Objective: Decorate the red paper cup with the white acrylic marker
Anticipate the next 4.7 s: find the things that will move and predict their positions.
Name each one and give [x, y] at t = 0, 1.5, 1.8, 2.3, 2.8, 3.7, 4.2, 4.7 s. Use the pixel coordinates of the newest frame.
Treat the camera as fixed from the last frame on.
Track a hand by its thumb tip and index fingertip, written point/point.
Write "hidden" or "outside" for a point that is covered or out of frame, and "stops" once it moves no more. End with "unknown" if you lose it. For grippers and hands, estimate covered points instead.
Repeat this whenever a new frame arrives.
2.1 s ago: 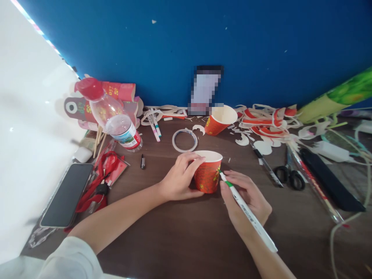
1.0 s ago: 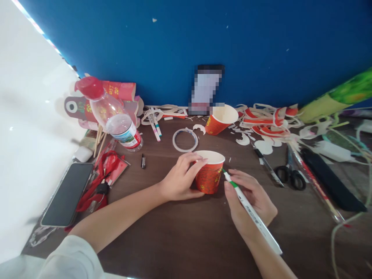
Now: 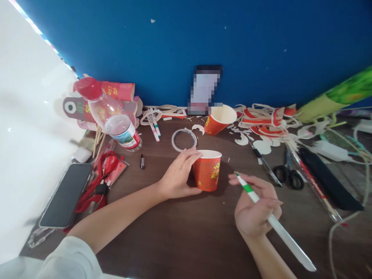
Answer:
white acrylic marker with green band: [273, 221] [257, 215] [260, 219] [258, 219] [265, 220] [264, 219] [270, 226] [268, 223]
right hand: [275, 199]/[243, 178] [222, 185]/[226, 186] [224, 186]/[227, 185] [223, 188]/[223, 187] [229, 187]/[229, 187] [227, 187]/[228, 188] [226, 190]/[227, 195] [226, 189]/[226, 193]

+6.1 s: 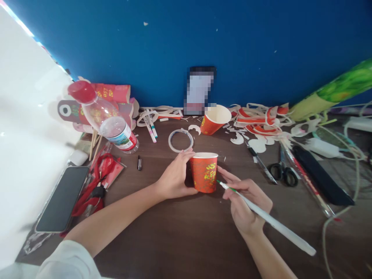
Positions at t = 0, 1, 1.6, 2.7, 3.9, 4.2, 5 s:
white acrylic marker with green band: [265, 216] [266, 217] [261, 219] [263, 218] [263, 216] [263, 213] [258, 210]
right hand: [227, 187]/[227, 190] [225, 190]/[224, 194] [219, 192]/[220, 197] [221, 190]/[222, 194] [223, 187]/[221, 189] [226, 184]/[226, 186] [222, 183]/[223, 187]

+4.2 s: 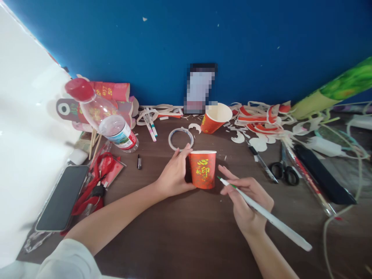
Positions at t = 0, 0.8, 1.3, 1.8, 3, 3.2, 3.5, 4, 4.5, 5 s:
white acrylic marker with green band: [264, 212] [259, 210] [258, 209] [259, 209] [258, 207] [256, 212] stops
right hand: [227, 183]/[226, 185] [223, 182]/[224, 186] [222, 182]/[222, 184] [223, 181]/[223, 183] [224, 180]/[224, 181] [223, 182]/[223, 180] [218, 186]/[218, 181] [221, 183]/[220, 181] stops

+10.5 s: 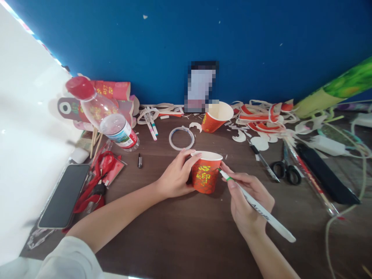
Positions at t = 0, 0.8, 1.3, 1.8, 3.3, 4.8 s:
white acrylic marker with green band: [256, 205] [257, 206] [257, 205] [258, 208] [259, 210] [263, 210]

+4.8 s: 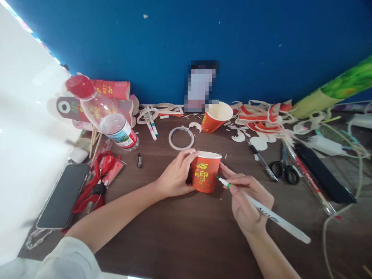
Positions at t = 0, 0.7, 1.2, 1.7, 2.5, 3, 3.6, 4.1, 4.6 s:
left hand: [203, 188]/[200, 151] [201, 193]/[200, 150] [202, 194]/[204, 155] stops

